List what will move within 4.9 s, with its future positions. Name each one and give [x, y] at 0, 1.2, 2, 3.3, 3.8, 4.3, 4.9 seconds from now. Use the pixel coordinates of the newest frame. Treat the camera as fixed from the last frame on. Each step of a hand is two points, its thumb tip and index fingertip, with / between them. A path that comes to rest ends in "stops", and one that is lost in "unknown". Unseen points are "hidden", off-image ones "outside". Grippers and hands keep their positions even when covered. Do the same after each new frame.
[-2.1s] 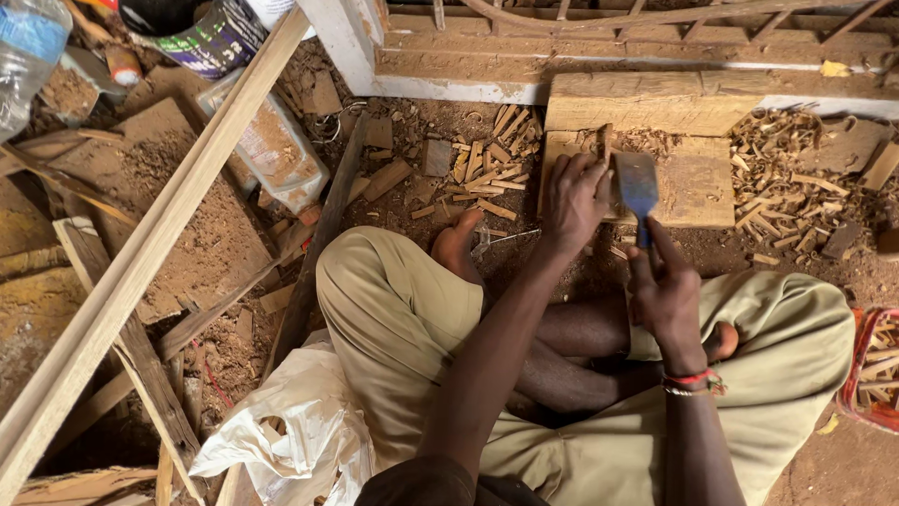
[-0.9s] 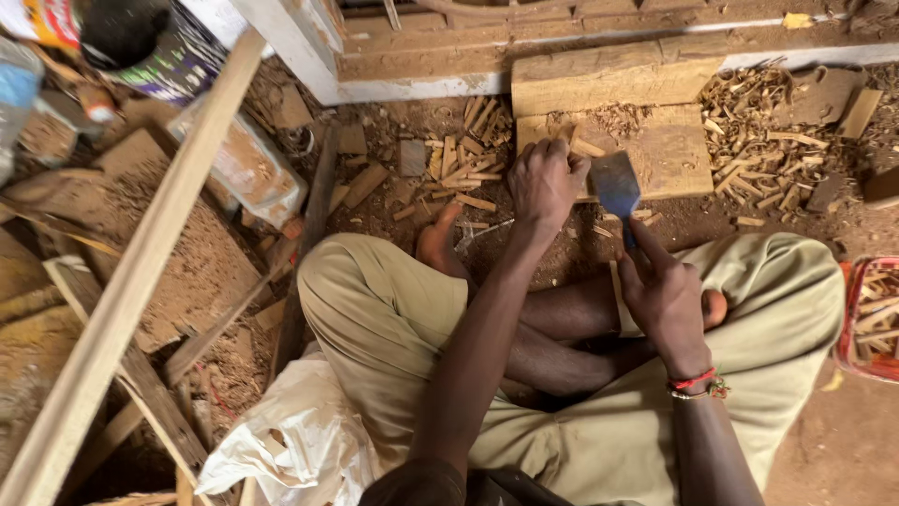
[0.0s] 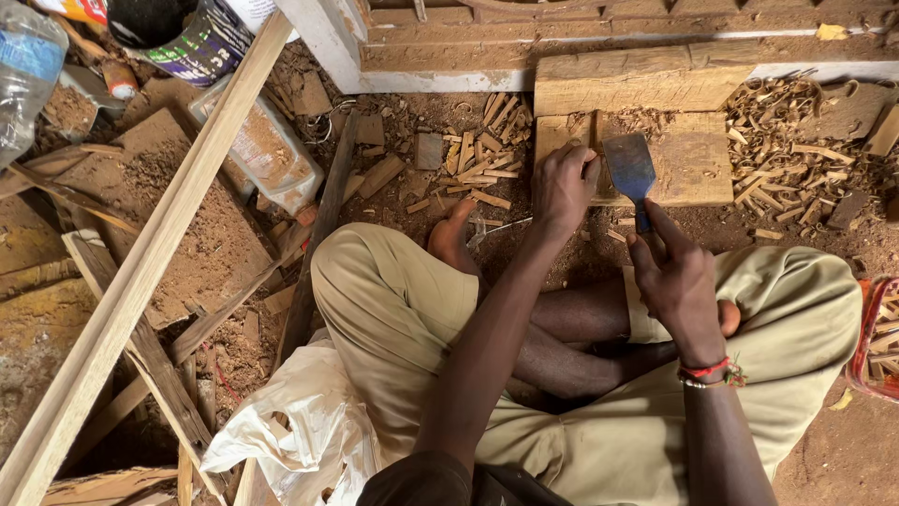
blue-bladed chisel with wooden handle: [639, 205] [616, 201] [627, 199] [638, 209] [606, 168] [617, 174] [605, 211]
left hand: [595, 157]/[590, 155] [585, 160]/[585, 157] [591, 161]/[585, 157] [592, 168]/[586, 165] [591, 163]/[585, 157] [596, 152]/[592, 152] [593, 179]/[584, 178]
right hand: [632, 235]/[650, 197] [610, 222]/[624, 192] [623, 243]/[641, 207] [639, 253]/[648, 228] [603, 198]/[604, 171] [614, 209]/[621, 170] [602, 221]/[620, 222]

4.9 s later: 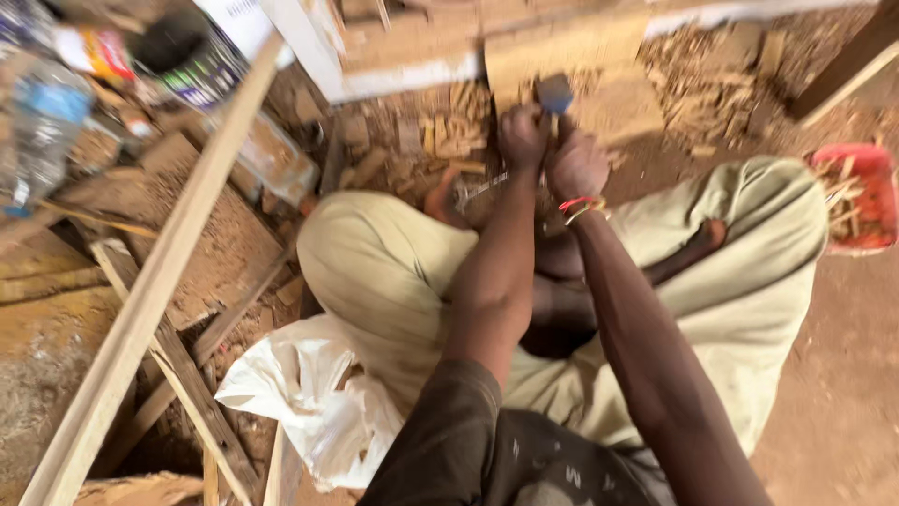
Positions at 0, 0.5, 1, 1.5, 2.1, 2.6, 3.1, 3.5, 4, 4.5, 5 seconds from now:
blue-bladed chisel with wooden handle: [555, 115] [626, 103] [596, 80] [571, 75] [560, 68] [558, 81] [565, 67] [547, 59] [570, 70] [575, 83] [558, 61]
small thin wooden strip: hidden [559, 93] [555, 72] [534, 68] [536, 74] [535, 80] [541, 72] [543, 72] [547, 73] [542, 76] [544, 82]
left hand: [544, 99]/[535, 101] [567, 92]/[550, 75] [553, 72]/[541, 71] [544, 78]/[538, 74] [534, 74]/[527, 70] [533, 75]/[530, 77] [536, 67]/[533, 65] [539, 79]/[532, 68] [539, 77]/[537, 77] [540, 84]/[537, 79] [541, 86]/[537, 81]
right hand: [554, 124]/[570, 124] [628, 113]/[631, 94] [595, 105]/[605, 79] [576, 98]/[576, 76] [564, 92]/[562, 66] [566, 104]/[568, 82] [568, 91]/[571, 65] [550, 85]/[551, 56] [577, 95]/[575, 77] [580, 103]/[576, 87] [557, 83]/[558, 64]

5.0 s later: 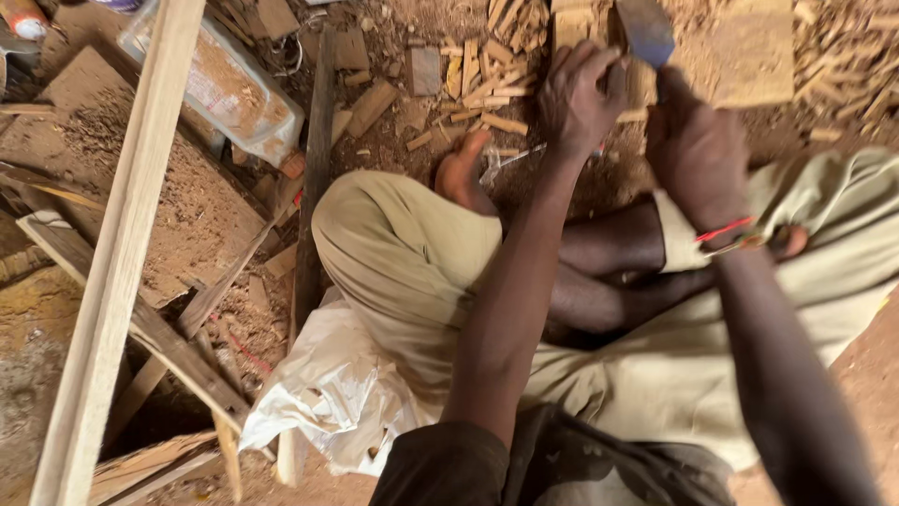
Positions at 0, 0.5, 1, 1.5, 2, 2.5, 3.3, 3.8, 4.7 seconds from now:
blue-bladed chisel with wooden handle: [662, 70] [658, 104] [658, 101] [640, 68] [738, 126] [734, 108] [655, 79] [662, 72] [657, 112]
small thin wooden strip: [621, 59] hidden hidden hidden [632, 54] [636, 46] [612, 58] [611, 61] [608, 66]
left hand: [616, 65]/[611, 57] [609, 73]/[606, 64] [605, 74]/[602, 68] [602, 72]/[600, 70] [617, 68]/[600, 47] [618, 59]/[615, 52] [604, 62]/[601, 54] [614, 50]/[612, 39] [603, 64]/[601, 61]
right hand: [654, 104]/[660, 73] [652, 136]/[651, 103] [657, 134]/[648, 108] [623, 115]/[637, 81] [737, 144]/[730, 113] [723, 131]/[732, 94] [648, 121]/[652, 75] [671, 116]/[669, 102] [649, 147]/[650, 104]

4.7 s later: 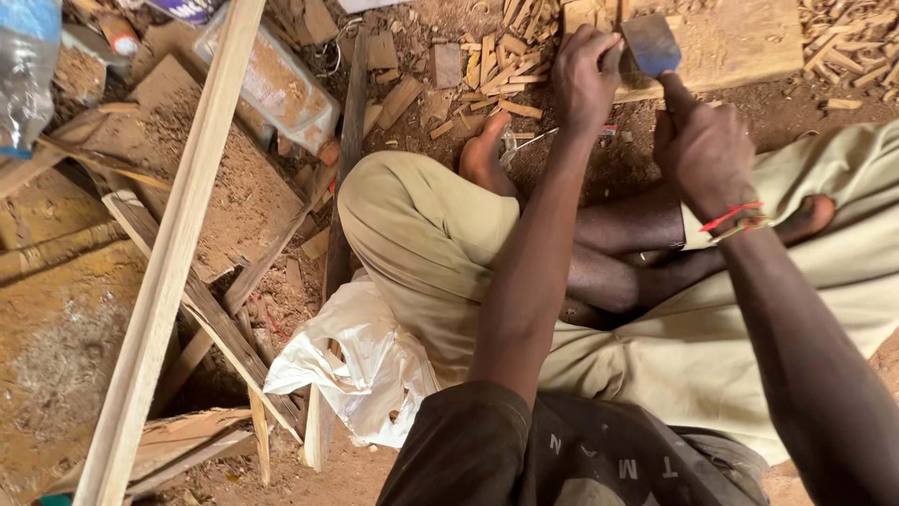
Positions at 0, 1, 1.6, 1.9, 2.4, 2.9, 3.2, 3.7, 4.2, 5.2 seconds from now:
blue-bladed chisel with wooden handle: [667, 79] [678, 49] [685, 52] [671, 35] [689, 37] [671, 52] [715, 76] [681, 63] [697, 54] [671, 42]
small thin wooden strip: [621, 45] hidden [638, 18] [635, 19] [636, 27] [637, 35] [641, 22] [631, 17] stops
left hand: [615, 43]/[614, 40] [645, 31]/[633, 20] [640, 27]/[630, 21] [633, 29]/[626, 22] [638, 45]/[632, 41] [630, 34]/[624, 28] [632, 23]/[628, 27] [623, 36]/[621, 30] [634, 41]/[626, 24] [628, 45]/[627, 23]
right hand: [660, 115]/[660, 72] [673, 62]/[682, 26] [686, 83]/[693, 63] [670, 72]/[671, 41] [687, 80]/[708, 59] [674, 79]/[674, 46] [698, 96]/[708, 64] [675, 92]/[692, 53] [693, 81]/[711, 44] [665, 63]/[669, 39]

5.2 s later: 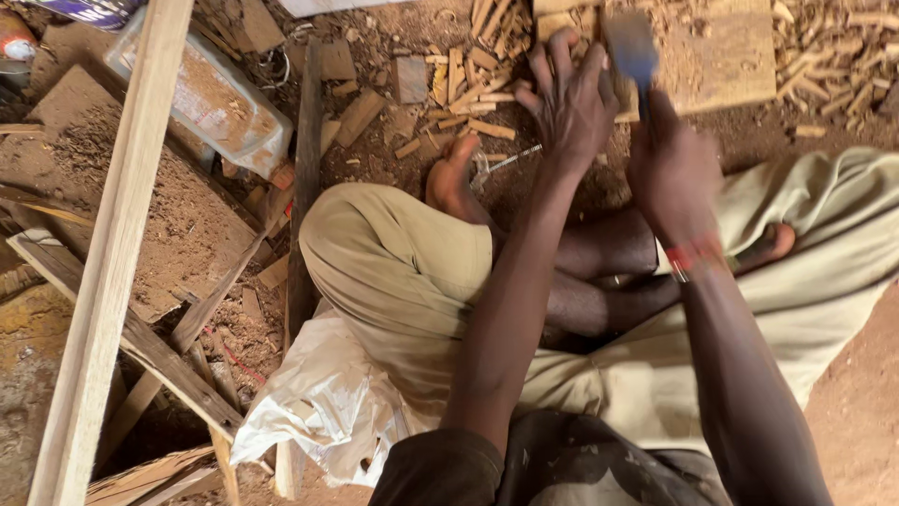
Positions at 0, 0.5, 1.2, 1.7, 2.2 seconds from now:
blue-bladed chisel with wooden handle: [645, 91] [651, 119] [745, 117] [767, 138] [767, 138]
small thin wooden strip: [601, 51] [603, 44] [690, 82] [792, 128] [846, 147]
left hand: [598, 82]/[598, 60] [604, 81]/[596, 64] [610, 19]/outside [753, 116]/[714, 152] [844, 134]/[863, 103]
right hand: [639, 113]/[642, 88] [646, 139]/[652, 101] [733, 138]/[773, 94] [864, 188]/outside [856, 160]/[822, 158]

